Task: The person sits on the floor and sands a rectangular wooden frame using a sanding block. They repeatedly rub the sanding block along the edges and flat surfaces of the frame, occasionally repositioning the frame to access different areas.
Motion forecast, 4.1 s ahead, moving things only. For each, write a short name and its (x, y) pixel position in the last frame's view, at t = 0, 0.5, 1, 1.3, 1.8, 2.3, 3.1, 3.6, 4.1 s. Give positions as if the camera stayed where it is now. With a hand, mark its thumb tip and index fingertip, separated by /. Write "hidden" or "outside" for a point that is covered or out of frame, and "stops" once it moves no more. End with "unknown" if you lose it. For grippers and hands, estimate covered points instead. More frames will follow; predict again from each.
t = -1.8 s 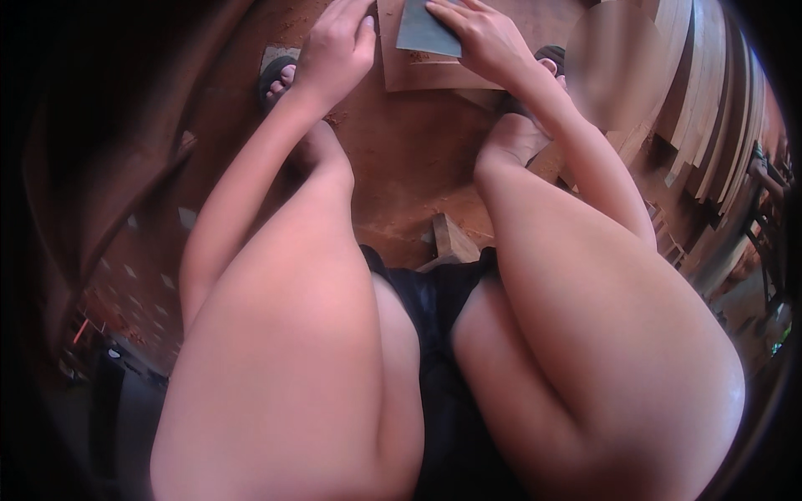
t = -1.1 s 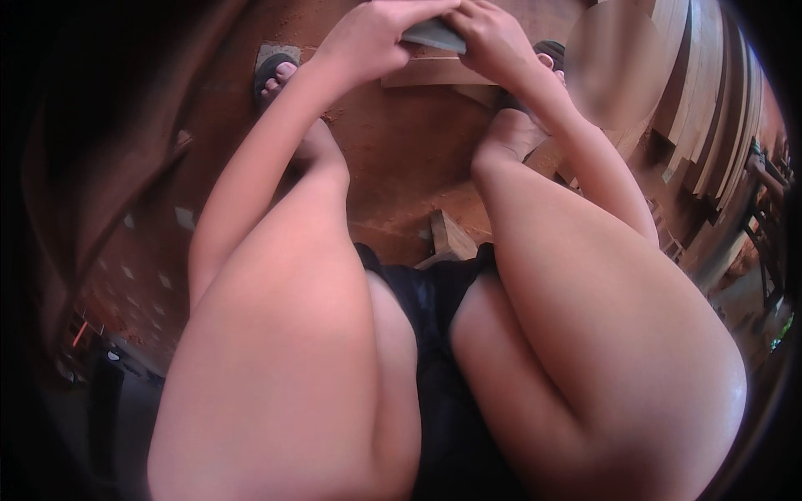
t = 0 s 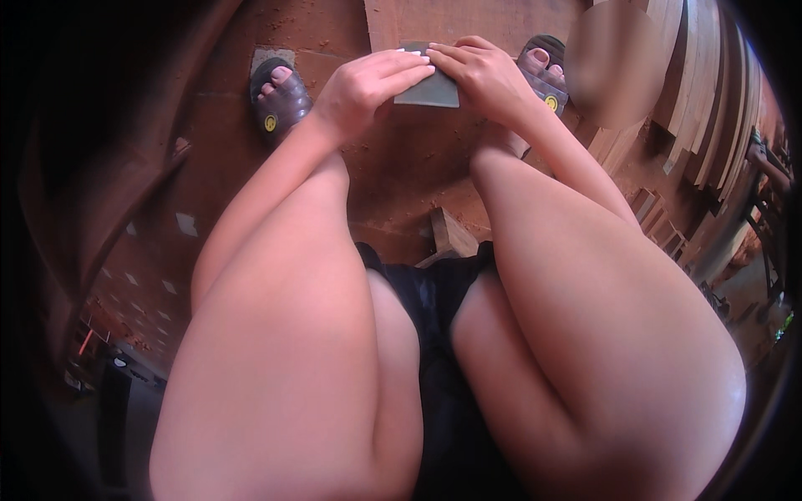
flat rectangular metal scraper: (427, 75) (427, 21) (445, 38) (451, 4) (432, 13) (421, 9) (422, 10) (423, 12) (430, 24)
left hand: (390, 77)/(431, 61) (388, 28)/(425, 7) (417, 42)/(441, 30) outside outside outside outside outside outside
right hand: (455, 74)/(431, 52) (450, 24)/(437, 8) (463, 48)/(458, 38) outside outside outside outside outside/(435, 2) outside/(443, 7)

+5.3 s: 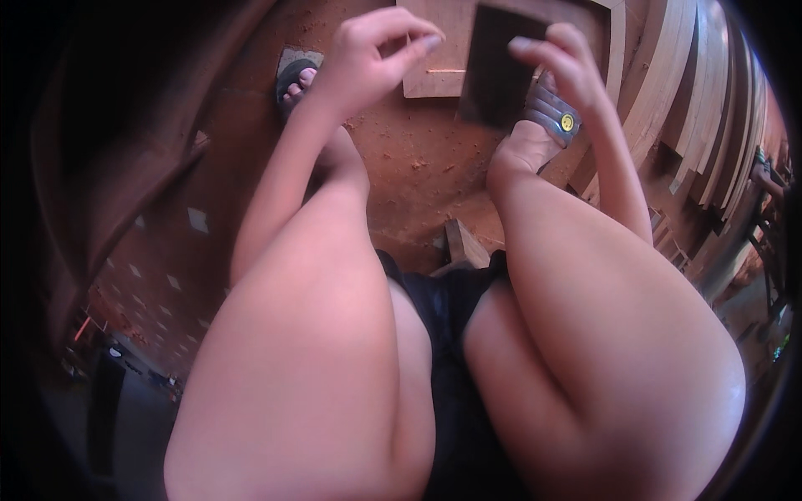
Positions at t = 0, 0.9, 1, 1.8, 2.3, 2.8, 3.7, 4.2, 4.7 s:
flat rectangular metal scraper: (504, 68) (476, 20) (471, 24) (454, 28) (453, 30) (452, 30) (447, 53) (482, 31) (467, 32)
left hand: (426, 46)/(434, 35) (399, 25)/(407, 3) (401, 26)/(409, 3) outside (435, 1)/outside outside (426, 3)/outside outside (436, 18)/(436, 21)
right hand: (514, 46)/(516, 55) (498, 2)/(496, 3) (490, 3)/(489, 4) (466, 1)/(470, 7) (458, 2)/(464, 12) (459, 2)/(469, 18) (461, 33)/(458, 33) (505, 23)/(499, 17) (482, 23)/(472, 10)

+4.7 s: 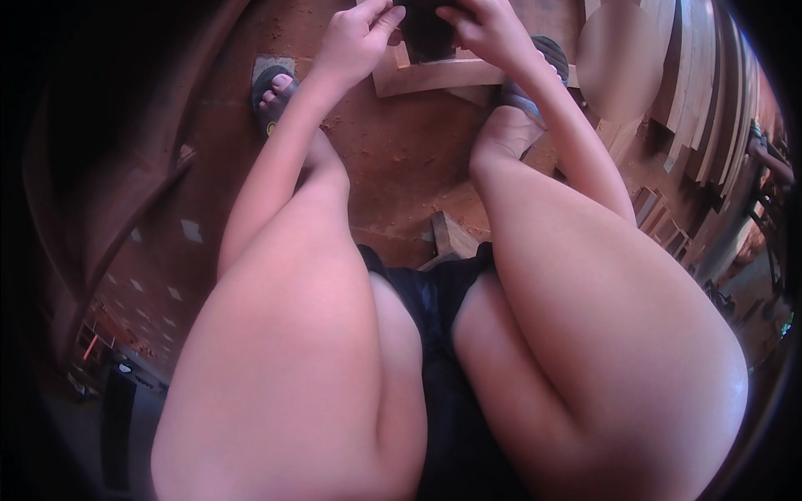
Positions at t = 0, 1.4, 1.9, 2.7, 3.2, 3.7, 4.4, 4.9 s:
flat rectangular metal scraper: (429, 23) (414, 29) (433, 50) (561, 3) (553, 8) outside outside (408, 21)
rectangular wooden frame with inset panel: (475, 20) (475, 20) (475, 20) (484, 17) (469, 24) (442, 27) (410, 34) (411, 39)
left hand: (396, 12)/(398, 15) (384, 12)/(387, 14) (401, 41)/(409, 35) outside (358, 11)/outside (358, 95)/(324, 89) (367, 51)/(341, 52) (395, 19)/outside
right hand: (442, 11)/outside (427, 13)/(420, 7) (453, 47)/(457, 45) (564, 11)/(570, 11) (550, 15)/(557, 12) outside/(523, 10) outside (424, 24)/(415, 15)

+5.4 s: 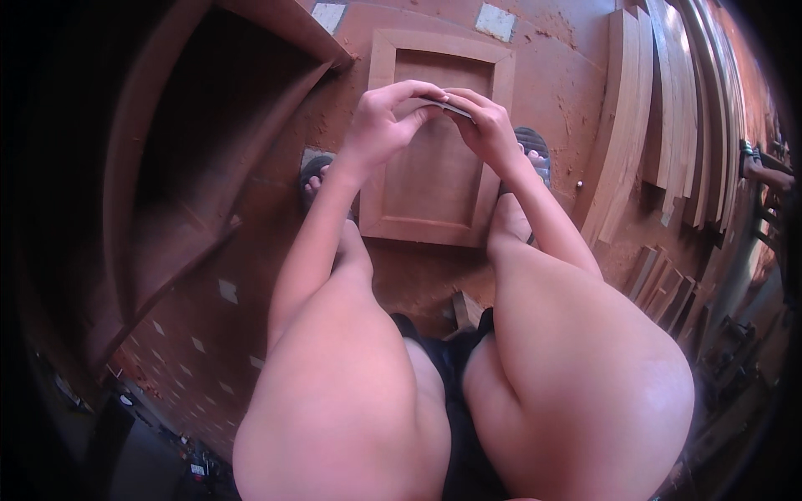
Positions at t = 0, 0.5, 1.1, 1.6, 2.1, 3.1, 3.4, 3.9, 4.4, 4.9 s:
flat rectangular metal scraper: (442, 106) (438, 163) (433, 150) (441, 109) (444, 128) (420, 100) (425, 180) (433, 127) (441, 182) (444, 152)
left hand: (433, 112)/(444, 102) (432, 163)/(443, 153) (411, 163)/(436, 155) (422, 133)/(426, 118) (420, 130)/(430, 122) (434, 128)/(433, 119) (442, 160)/(436, 163) (428, 147)/(427, 129) (410, 129)/(415, 113) (419, 175)/(441, 160)
right hand: (452, 117)/(440, 98) (445, 175)/(438, 165) (448, 152)/(431, 136) (453, 123)/(430, 103) (450, 140)/(437, 125) (440, 100)/(437, 91) (446, 183)/(440, 171) (447, 128)/(448, 124) (454, 188)/(457, 181) (466, 159)/(458, 143)

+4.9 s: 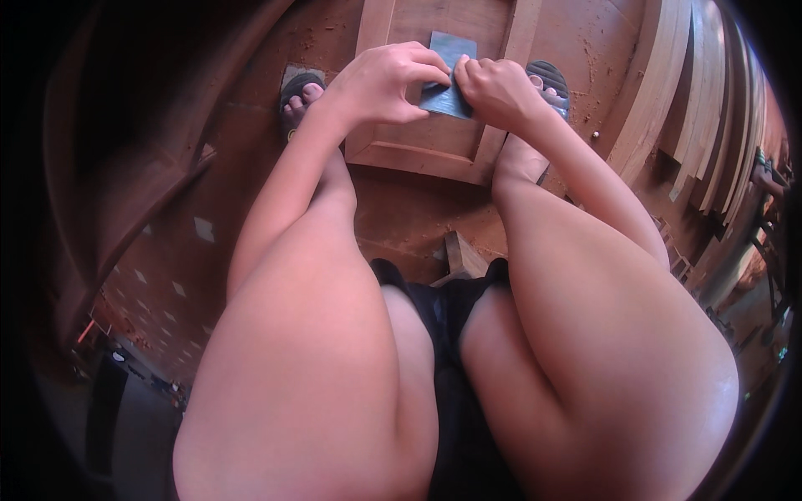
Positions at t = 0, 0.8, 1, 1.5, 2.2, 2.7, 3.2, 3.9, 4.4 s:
flat rectangular metal scraper: (450, 75) (442, 75) (462, 58) (448, 67) (452, 24) (467, 20) (400, 35) (432, 15) (447, 64)
left hand: (420, 97)/(447, 82) (404, 87)/(442, 71) (423, 70)/(436, 52) (414, 48)/(432, 33) (416, 44)/(414, 29) (415, 43)/(413, 28) (352, 19)/(354, 10) (375, 18)/(387, 13) (373, 18)/(385, 11)
right hand: (475, 88)/(466, 68) (466, 102)/(445, 66) (475, 79)/(457, 53) (448, 103)/(436, 88) (501, 5)/(472, 11) (475, 18)/(471, 19) (417, 45)/(411, 33) (451, 27)/(440, 3) (452, 85)/(436, 61)

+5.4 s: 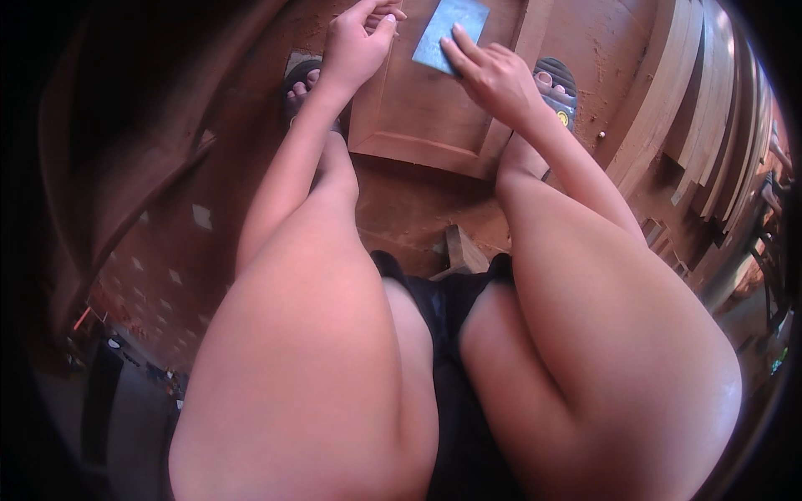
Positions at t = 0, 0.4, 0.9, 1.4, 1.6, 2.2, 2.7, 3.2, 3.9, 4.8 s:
flat rectangular metal scraper: (451, 35) (441, 47) (436, 86) (441, 79) (456, 70) (438, 39) (453, 89) (453, 68) (461, 55) (466, 48)
left hand: (389, 18)/(398, 2) (389, 17)/(398, 5) (429, 63)/(429, 50) (409, 59)/(427, 44) (414, 69)/(439, 55) (425, 42)/(449, 24) (420, 77)/(434, 65) (427, 58)/(442, 50) (431, 45)/(448, 33) (428, 42)/(448, 18)
right hand: (464, 71)/(442, 40) (444, 56)/(442, 44) (459, 107)/(420, 90) (460, 87)/(437, 66) (462, 77)/(452, 58) (472, 26)/(462, 14) (463, 83)/(445, 60) (472, 76)/(452, 38) (469, 61)/(450, 30) (472, 52)/(452, 20)

